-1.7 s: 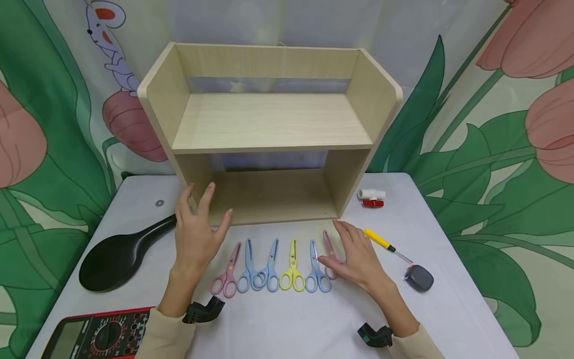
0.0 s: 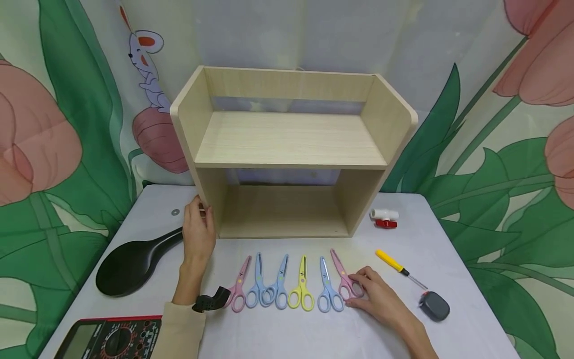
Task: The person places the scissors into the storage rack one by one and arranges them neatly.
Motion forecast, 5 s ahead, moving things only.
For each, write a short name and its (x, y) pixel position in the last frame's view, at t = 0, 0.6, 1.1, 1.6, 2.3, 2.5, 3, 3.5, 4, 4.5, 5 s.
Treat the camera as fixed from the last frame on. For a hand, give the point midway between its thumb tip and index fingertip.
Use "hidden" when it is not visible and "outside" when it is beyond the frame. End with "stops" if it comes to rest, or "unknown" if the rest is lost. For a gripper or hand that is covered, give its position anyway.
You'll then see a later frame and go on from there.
pink scissors: (343, 275) (342, 274) (331, 255) (286, 206) (234, 142) (226, 142) (218, 143) stops
right hand: (350, 292) (353, 287) (342, 273) (298, 224) (241, 157) (234, 155) (223, 156) (230, 150) (290, 192) (328, 256) (338, 285)

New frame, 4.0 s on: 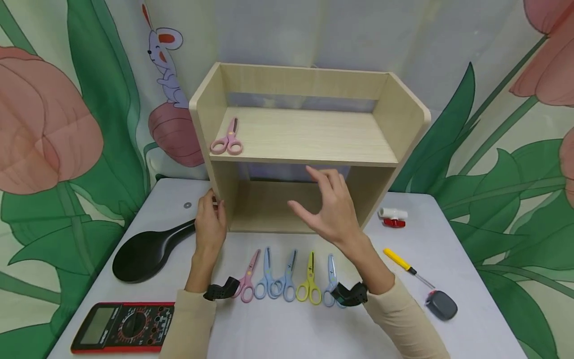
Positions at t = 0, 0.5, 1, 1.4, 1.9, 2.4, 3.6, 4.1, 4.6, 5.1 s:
blue scissors: (333, 282) (333, 282) (333, 282) (336, 282) (336, 267) (307, 219) (260, 136) stops
right hand: (301, 188) (337, 251) (346, 281) (335, 292) (337, 279) (311, 236) (258, 146) (268, 147) (300, 208) (315, 261)

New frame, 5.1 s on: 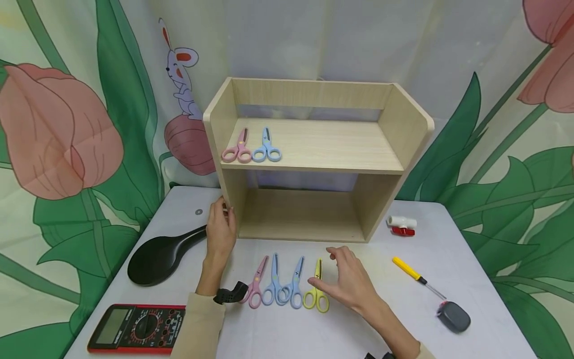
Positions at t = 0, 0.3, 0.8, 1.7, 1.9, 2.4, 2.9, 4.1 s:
yellow scissors: (317, 286) (317, 286) (322, 277) (302, 172) (299, 153) (295, 145) stops
right hand: (322, 267) (319, 292) (323, 290) (304, 190) (300, 167) (297, 156) (297, 152) (293, 284)

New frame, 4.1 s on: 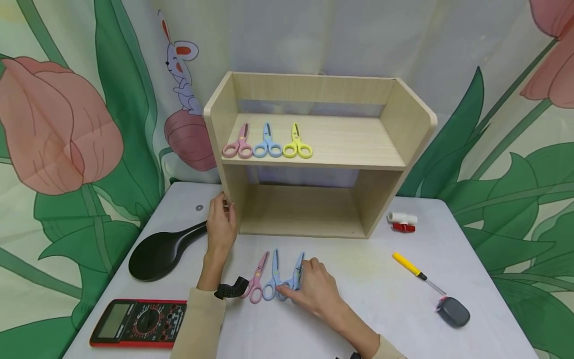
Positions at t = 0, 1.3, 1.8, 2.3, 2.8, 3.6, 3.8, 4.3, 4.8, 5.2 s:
blue scissors: (295, 278) (297, 268) (299, 268) (285, 240) (306, 163) (325, 143) stops
right hand: (294, 280) (301, 281) (308, 282) (298, 256) (320, 180) (339, 151) (337, 150) (336, 152) (307, 208) (283, 259)

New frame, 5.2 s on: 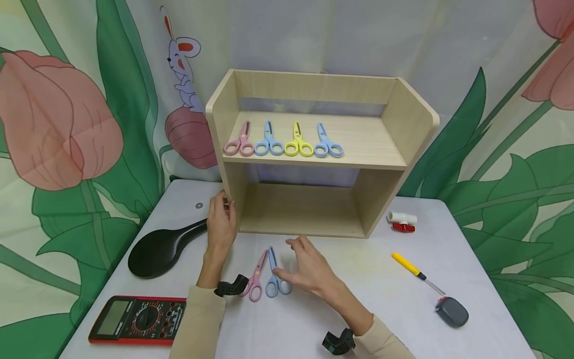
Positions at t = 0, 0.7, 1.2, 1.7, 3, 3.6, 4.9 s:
blue scissors: (274, 273) (277, 271) (280, 251) (317, 184) (354, 143) stops
pink scissors: (256, 277) (256, 277) (256, 277) (256, 277) (256, 277) (256, 277) (266, 266)
right hand: (283, 258) (281, 286) (285, 266) (319, 203) (357, 151) (330, 181) (271, 276)

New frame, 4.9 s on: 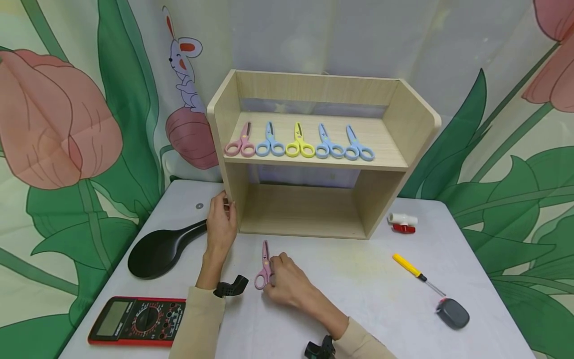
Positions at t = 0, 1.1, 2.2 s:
pink scissors: (266, 267) (304, 215) (384, 145)
right hand: (271, 277) (308, 235) (387, 156)

